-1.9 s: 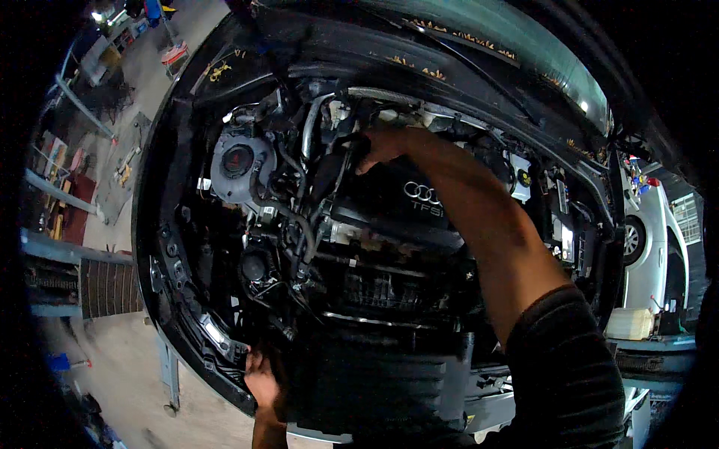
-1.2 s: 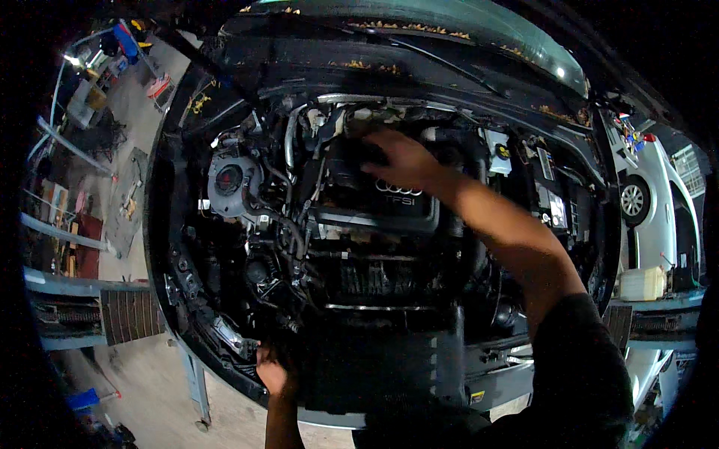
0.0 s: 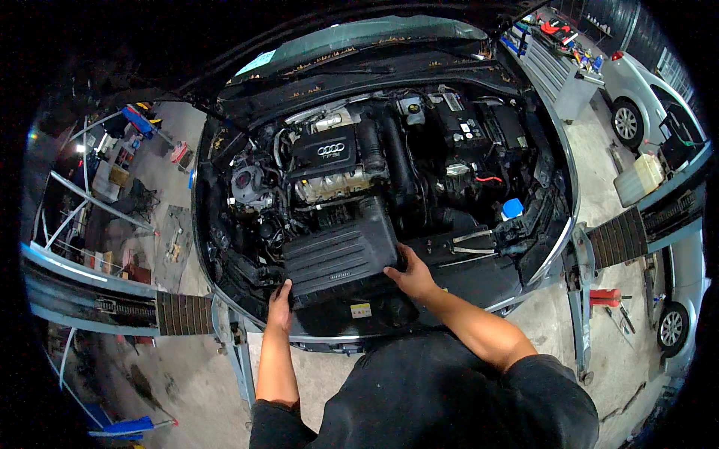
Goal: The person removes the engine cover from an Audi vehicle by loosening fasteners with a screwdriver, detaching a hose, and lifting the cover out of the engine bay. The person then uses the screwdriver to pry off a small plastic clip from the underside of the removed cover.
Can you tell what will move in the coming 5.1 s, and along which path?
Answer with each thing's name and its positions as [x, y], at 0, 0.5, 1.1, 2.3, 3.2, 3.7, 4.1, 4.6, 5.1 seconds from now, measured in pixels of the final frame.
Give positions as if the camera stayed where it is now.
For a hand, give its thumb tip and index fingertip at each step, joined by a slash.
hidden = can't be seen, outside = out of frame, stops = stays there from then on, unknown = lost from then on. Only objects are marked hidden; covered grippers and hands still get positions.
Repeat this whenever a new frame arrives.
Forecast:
black ribbed plastic engine cover (air box): [340, 256] [324, 271] [336, 310] [318, 442] outside outside stops
long screwdriver with blue-grey handle: [476, 258] [476, 258] [476, 258] [476, 258] [486, 239] [413, 434] [398, 439] [389, 444] [389, 448]
left hand: [287, 280]/[290, 278] [262, 302]/[293, 273] [276, 346]/[300, 308] outside/[284, 436] outside stops
right hand: [384, 267]/[401, 241] [399, 329]/[374, 327] [488, 347]/[466, 280] [508, 254]/[506, 230] [522, 258]/[518, 244] outside outside outside outside

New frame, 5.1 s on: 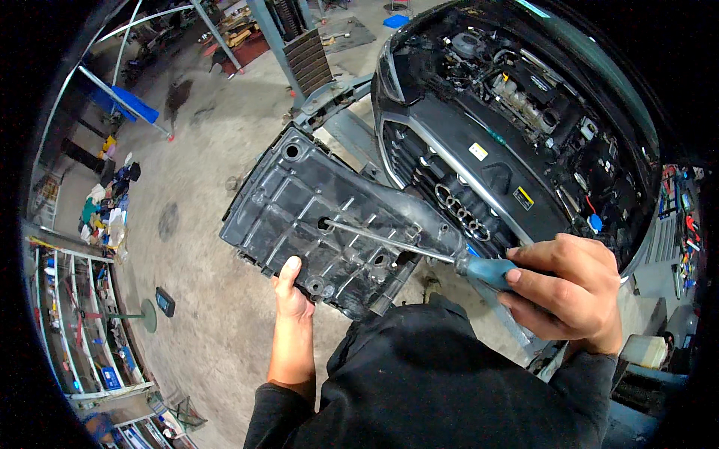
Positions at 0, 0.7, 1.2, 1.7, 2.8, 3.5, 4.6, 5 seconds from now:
black ribbed plastic engine cover (air box): [324, 224] [326, 225] [326, 225] [326, 225] [330, 226] [325, 237] [332, 258] [331, 263]
long screwdriver with blue-grey handle: [446, 258] [440, 259] [430, 265] [432, 258] [418, 271] [365, 239] [334, 233] [327, 242]
left hand: [295, 259]/[297, 234] [295, 257]/[297, 232] [296, 258]/[300, 234] [297, 259]/[302, 233] [302, 258]/[304, 235] [308, 256]/[301, 240] [317, 258]/[321, 258] [317, 259]/[322, 260]
right hand: [505, 289]/[516, 275] [494, 298]/[508, 273] [496, 296]/[505, 279] [498, 276]/[513, 265] [477, 314]/[477, 303] [400, 268]/[388, 237] [335, 232]/[338, 220] [325, 241]/[327, 230]

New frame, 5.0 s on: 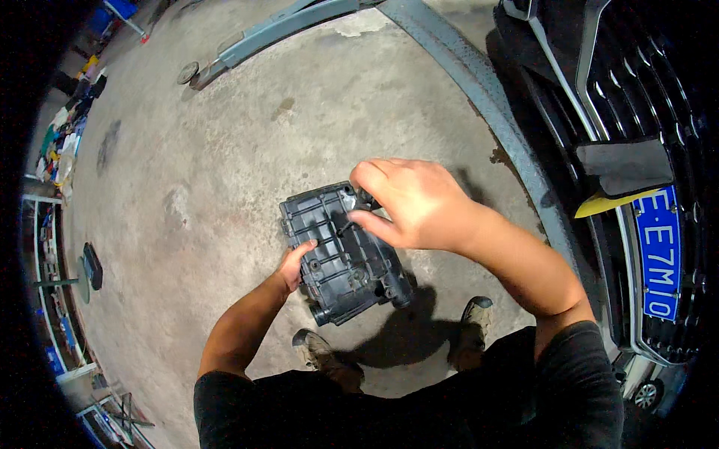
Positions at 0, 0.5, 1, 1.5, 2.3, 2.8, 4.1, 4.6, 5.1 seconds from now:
black ribbed plastic engine cover (air box): [340, 251] [340, 256] [335, 258] [333, 263] [334, 266] [333, 265] [337, 259] stops
long screwdriver with blue-grey handle: [355, 217] [372, 224] [353, 240] hidden hidden hidden hidden [330, 254] [330, 254]
left hand: [314, 241]/[322, 240] [314, 247]/[323, 247] [307, 248]/[313, 252] [309, 251]/[310, 254] [309, 251]/[303, 262] [308, 252]/[301, 263] [312, 251]/[302, 260] [306, 252]/[301, 258] [312, 252]/[296, 254]
right hand: [359, 218]/[370, 187] [378, 206]/[413, 204] [355, 248]/[368, 226] [339, 262]/[345, 242] [335, 261]/[337, 240] [339, 261]/[335, 243] [339, 263]/[331, 243] [347, 256]/[325, 239] [340, 264]/[332, 243]

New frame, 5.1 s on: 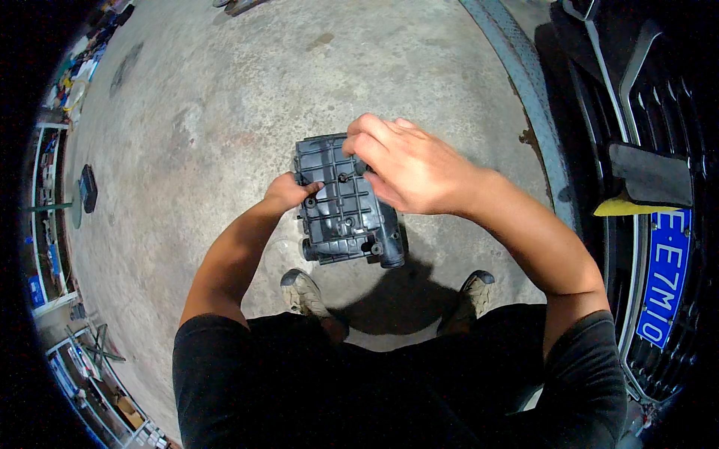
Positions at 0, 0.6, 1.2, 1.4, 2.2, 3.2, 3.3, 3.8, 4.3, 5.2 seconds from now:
long screwdriver with blue-grey handle: [357, 167] [357, 165] [359, 165] [360, 164] [382, 191] [376, 205] stops
left hand: [321, 187]/[303, 189] [330, 186]/[324, 172] [342, 186]/[340, 174] [342, 188]/[339, 175] [336, 178]/[339, 176] [329, 193]/[331, 185] [330, 204]/[333, 195] [344, 221]/[351, 215] [346, 221]/[350, 218] [351, 223]/[350, 218]
right hand: [365, 181]/[362, 155] [366, 173]/[362, 149] [376, 167]/[366, 149] [378, 171]/[364, 154] [411, 196]/[402, 178] [392, 208]/[391, 195] [394, 208]/[392, 195] [393, 208]/[391, 192] [394, 205]/[391, 188] [396, 197]/[390, 184]

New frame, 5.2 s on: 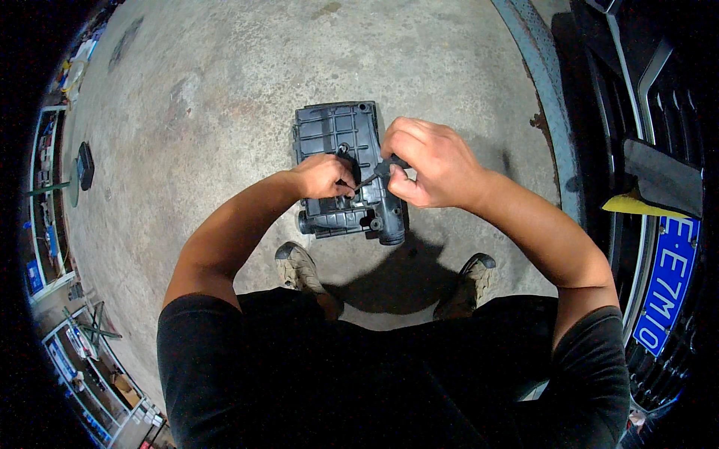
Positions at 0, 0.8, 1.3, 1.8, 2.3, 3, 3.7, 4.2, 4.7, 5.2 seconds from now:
black ribbed plastic engine cover (air box): [345, 172] [350, 164] [347, 166] [352, 160] stops
long screwdriver with blue-grey handle: [376, 174] [347, 200] [351, 190] [342, 208] [343, 205] [336, 208] [348, 204] [336, 206] [355, 190] [335, 199]
left hand: [351, 195]/[350, 190] [347, 213]/[300, 174] [344, 215]/[304, 192] [356, 204]/[307, 184] stops
right hand: [401, 169]/[395, 154] [354, 215]/[373, 195] [378, 206]/[379, 188] [373, 233]/[363, 200] [373, 215]/[367, 196] [366, 222]/[356, 197] [385, 218]/[379, 195] [366, 217]/[361, 196] [391, 191]/[386, 170] [364, 207]/[359, 188]

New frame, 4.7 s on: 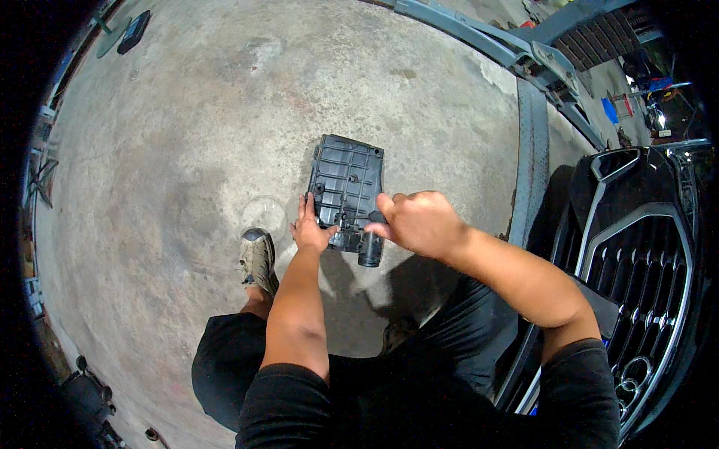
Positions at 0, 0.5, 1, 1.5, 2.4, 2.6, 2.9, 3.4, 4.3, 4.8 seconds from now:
long screwdriver with blue-grey handle: [368, 218] [361, 216] [364, 216] [372, 216] [365, 217] [370, 217] [368, 216] [371, 214] [445, 174] [392, 211]
right hand: [392, 231]/[396, 217] [377, 231]/[381, 217] [377, 227]/[379, 213] [400, 225]/[400, 216] [387, 234]/[384, 224] [390, 232]/[385, 218] [389, 236]/[383, 216] [391, 237]/[382, 213] [467, 193]/[465, 191] [378, 231]/[391, 222]

